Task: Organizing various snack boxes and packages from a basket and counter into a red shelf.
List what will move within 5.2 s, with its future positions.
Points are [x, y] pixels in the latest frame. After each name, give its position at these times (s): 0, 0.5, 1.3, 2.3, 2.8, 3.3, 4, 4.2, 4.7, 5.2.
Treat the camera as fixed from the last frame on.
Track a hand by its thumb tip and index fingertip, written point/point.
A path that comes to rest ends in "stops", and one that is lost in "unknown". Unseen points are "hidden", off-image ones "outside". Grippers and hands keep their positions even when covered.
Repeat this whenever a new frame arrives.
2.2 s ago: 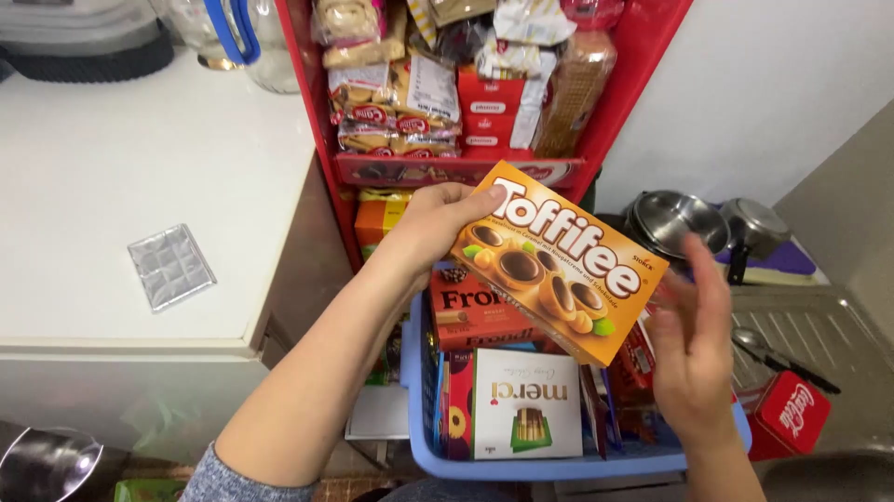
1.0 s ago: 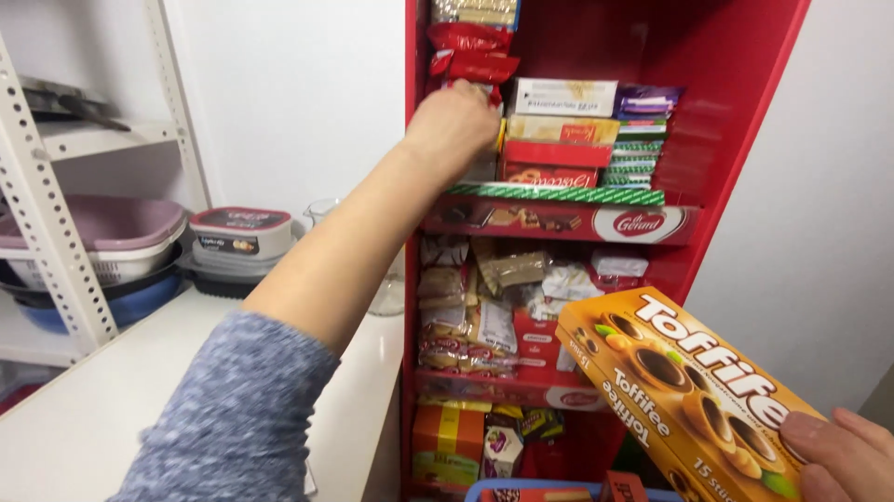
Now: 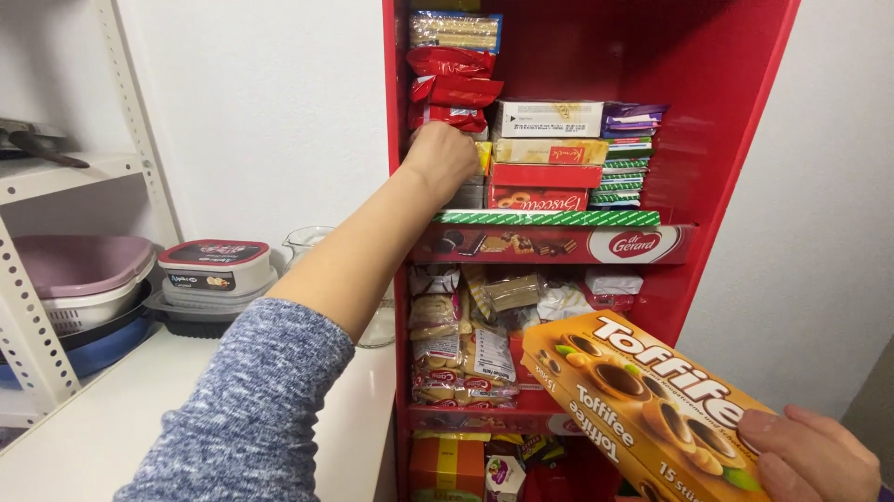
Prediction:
orange Toffifee box: [657, 393] [642, 391] [479, 407] [283, 404] stops
orange Toffifee box: [608, 446] [620, 457] [479, 496] [279, 421] stops
yellow Waffer packet: [450, 6] [450, 6] [450, 6] [450, 6] [450, 6] outside outside outside [371, 141] [85, 429]
left hand: [435, 160]/[448, 166] [447, 157]/[463, 157] [458, 434]/[486, 403] [308, 375]/[328, 354] [442, 186]/[441, 187] [434, 182]/[434, 193] [436, 183]/[434, 191] [447, 171]/[443, 177] [350, 98]/[375, 112] [100, 391]/[112, 408]
right hand: [769, 461]/[748, 416] [701, 501]/[754, 442] [542, 442]/[553, 413] [471, 140]/[480, 133] [472, 78]/[498, 56] [462, 0]/[471, 2] outside outside [491, 210]/[505, 192] [486, 135]/[510, 66]

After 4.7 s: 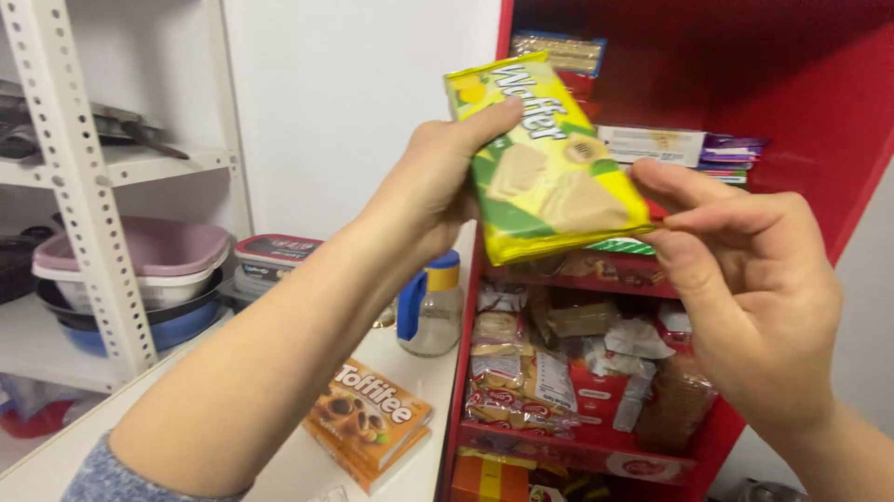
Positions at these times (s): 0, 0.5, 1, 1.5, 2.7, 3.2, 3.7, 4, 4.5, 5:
yellow Waffer packet: [545, 156] [194, 398] [223, 409] [204, 425] stops
stack of blue and red wafer packets: [562, 63] [562, 63] [520, 92] [551, 79] [374, 347] outside outside [62, 470] [66, 444] [66, 444]
Žele Kocke citrus jelly box: [544, 175] [544, 175] [544, 175] [544, 175] [544, 175] [544, 175] [544, 175] [544, 175] [510, 173] [518, 120]
left hand: [518, 113]/[524, 127] [205, 364]/[211, 381] [220, 394]/[192, 412] [545, 210]/[555, 205] [302, 313]/[395, 300] outside/[15, 444] outside outside/[30, 469] [116, 399]/[50, 353] [271, 446]/[238, 397]
right hand: [673, 234]/[694, 218] [604, 156]/[640, 89] [531, 166]/[529, 36] [565, 139]/[550, 24] [384, 497]/[388, 356] outside outside [158, 490]/[169, 452] [529, 225]/[515, 126] [535, 152]/[536, 108]

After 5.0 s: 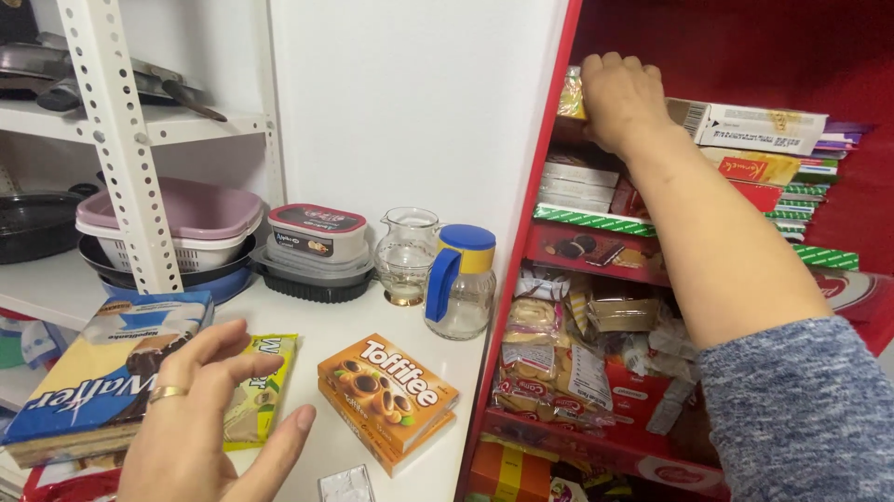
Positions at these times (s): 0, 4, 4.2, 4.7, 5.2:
orange Toffifee box: [387, 388] hidden hidden hidden outside
orange Toffifee box: [384, 427] [580, 149] [583, 150] [584, 143] [595, 142]
right hand: [588, 131]/[594, 82] [597, 184]/[603, 147] [611, 164]/[609, 144] [612, 136]/[609, 129] [580, 249]/[582, 250]

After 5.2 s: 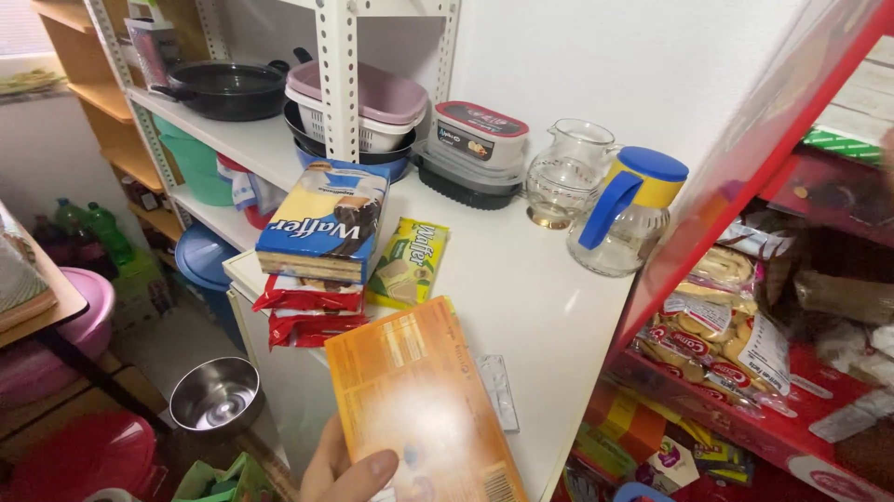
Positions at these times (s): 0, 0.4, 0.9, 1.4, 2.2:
orange Toffifee box: [419, 411] [514, 397] [596, 404] [578, 353] hidden
Žele Kocke citrus jelly box: hidden outside [506, 383] [375, 392] [595, 383]
left hand: [387, 440]/[376, 398] [488, 411]/[453, 360] [510, 387]/[498, 359] [342, 398]/[345, 374] [557, 384]/[539, 347]
right hand: [835, 190]/[836, 192] [596, 472]/[578, 391] [663, 422]/[641, 430] [626, 362]/[614, 377] [702, 490]/[654, 414]

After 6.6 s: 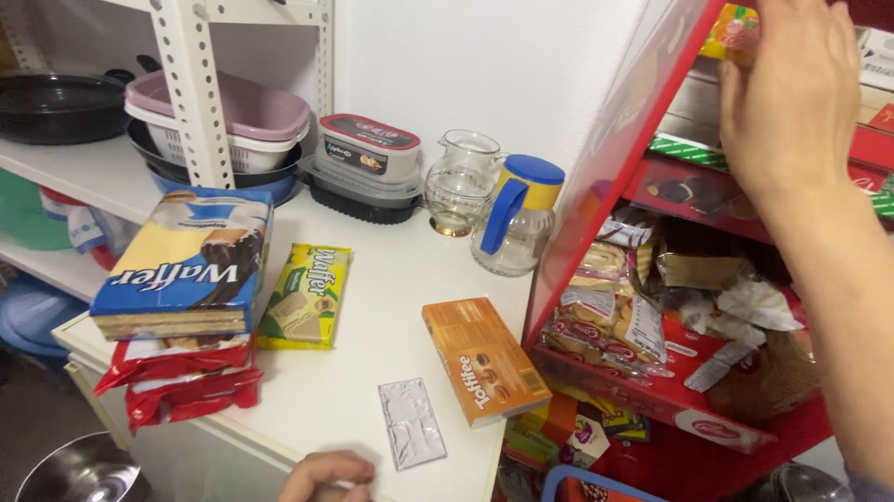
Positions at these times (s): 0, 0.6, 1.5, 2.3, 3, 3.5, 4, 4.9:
Žele Kocke citrus jelly box: [735, 33] [721, 60] hidden hidden hidden hidden hidden hidden
left hand: [369, 482]/[364, 473] [395, 457]/[390, 470] [387, 455]/[387, 467] [368, 428]/[370, 449] outside outside outside outside
right hand: [730, 77]/[751, 13] [558, 411]/[503, 375] [558, 439]/[535, 379] outside outside outside outside unknown

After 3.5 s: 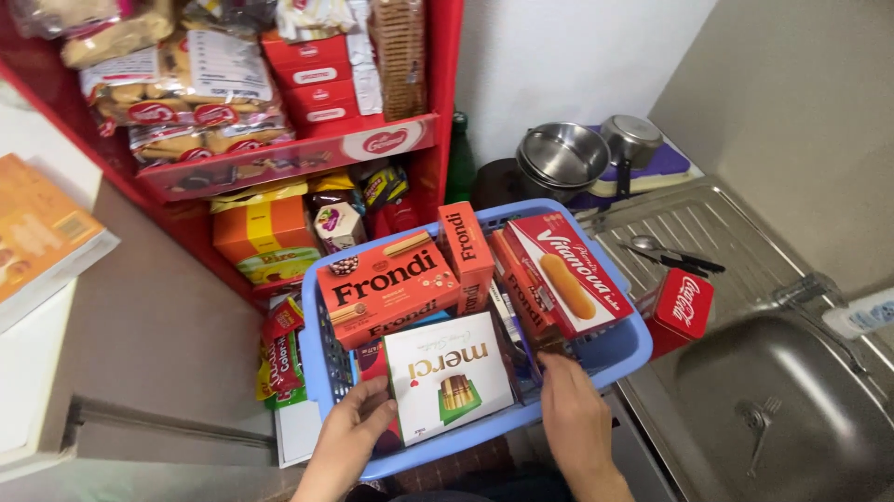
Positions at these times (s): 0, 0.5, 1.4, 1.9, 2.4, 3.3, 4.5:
maroon Trauben Nuss chocolate bar: hidden hidden [265, 374] outside outside stops
red and cream Nuss Knacker chocolate box: hidden [502, 306] hidden hidden [347, 348] [237, 422] [262, 466]
purple chocolate bar: [517, 335] [510, 315] hidden hidden [374, 300] [364, 403] [336, 475]
left hand: [394, 403]/[391, 383] [505, 330]/[487, 348] [243, 383]/[264, 351] outside outside/[4, 402] [202, 435]/[289, 389] [231, 455]/[322, 442]
right hand: [545, 376]/[540, 356] [506, 341]/[522, 333] unknown

